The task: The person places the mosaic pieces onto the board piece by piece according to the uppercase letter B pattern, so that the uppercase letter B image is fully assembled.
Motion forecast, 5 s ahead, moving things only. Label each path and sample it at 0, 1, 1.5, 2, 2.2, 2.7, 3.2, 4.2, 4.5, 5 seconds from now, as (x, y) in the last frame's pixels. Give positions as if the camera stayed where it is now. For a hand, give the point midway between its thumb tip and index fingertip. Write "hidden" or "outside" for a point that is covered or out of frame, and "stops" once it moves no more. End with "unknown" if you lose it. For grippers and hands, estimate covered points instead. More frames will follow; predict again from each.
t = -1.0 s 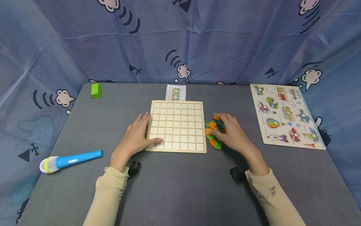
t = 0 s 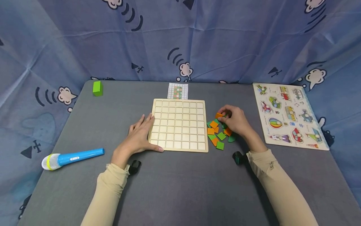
orange square tile: (219, 116) (181, 115) (176, 111) (172, 109) stops
light green square tile: (227, 115) (227, 115) (227, 115) (227, 115) (227, 115) (227, 115) (227, 115) (226, 116) (224, 113) (203, 112)
right hand: (224, 116) (188, 114) (183, 110) (179, 107) (178, 108) (180, 109) (195, 112) (230, 116) (228, 113) (210, 111)

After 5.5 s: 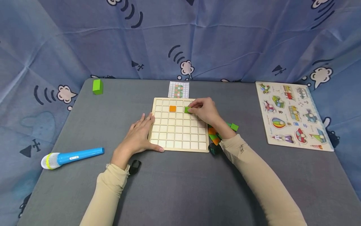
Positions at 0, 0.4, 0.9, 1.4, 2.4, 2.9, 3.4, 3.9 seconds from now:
light green square tile: (187, 110) (185, 109) (184, 108) (180, 109) stops
right hand: (194, 108) (192, 106) (189, 104) (186, 107) (203, 112) (221, 119) (231, 125) (228, 125)

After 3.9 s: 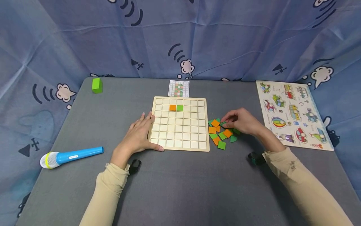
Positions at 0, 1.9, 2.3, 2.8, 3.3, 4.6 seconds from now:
dark green quarter-circle tile: (223, 124) (188, 108) stops
right hand: (228, 124) (193, 106) (192, 107) (193, 108) (199, 109) (220, 122)

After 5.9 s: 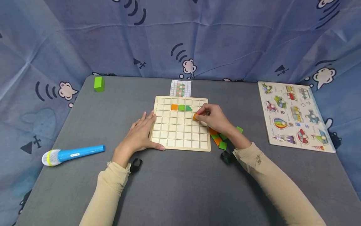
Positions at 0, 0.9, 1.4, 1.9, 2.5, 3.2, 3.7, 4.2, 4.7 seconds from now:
orange square tile: (196, 117) (189, 112) stops
dark green quarter-circle tile: (213, 124) (213, 124) (213, 124) (213, 124) (214, 123) (213, 119) (198, 120) (190, 120) (188, 121)
right hand: (202, 116) (195, 111) (195, 111) (207, 113) (218, 122) (217, 118) (204, 118) (196, 119) (194, 119)

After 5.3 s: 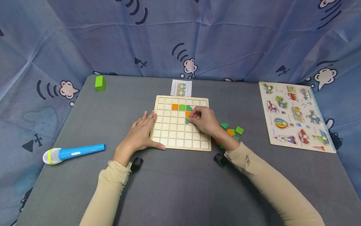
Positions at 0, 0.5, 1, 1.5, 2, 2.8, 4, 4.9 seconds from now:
light green square tile: (224, 135) (224, 135) (224, 135) (224, 135) (224, 135) (224, 135) (216, 121) (189, 119)
right hand: (195, 119) (196, 118) (213, 118) (227, 122) (230, 133) (229, 137) (222, 120) (196, 118)

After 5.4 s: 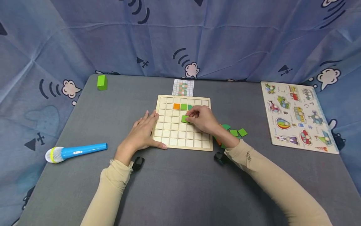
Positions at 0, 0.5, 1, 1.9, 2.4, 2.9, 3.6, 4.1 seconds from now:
orange square tile: (216, 131) (216, 131) (216, 131) (216, 131) (216, 130) (212, 123) (191, 119) (179, 120)
right hand: (192, 118) (190, 119) (192, 120) (216, 124) (220, 130) (216, 123) (197, 118) (185, 119)

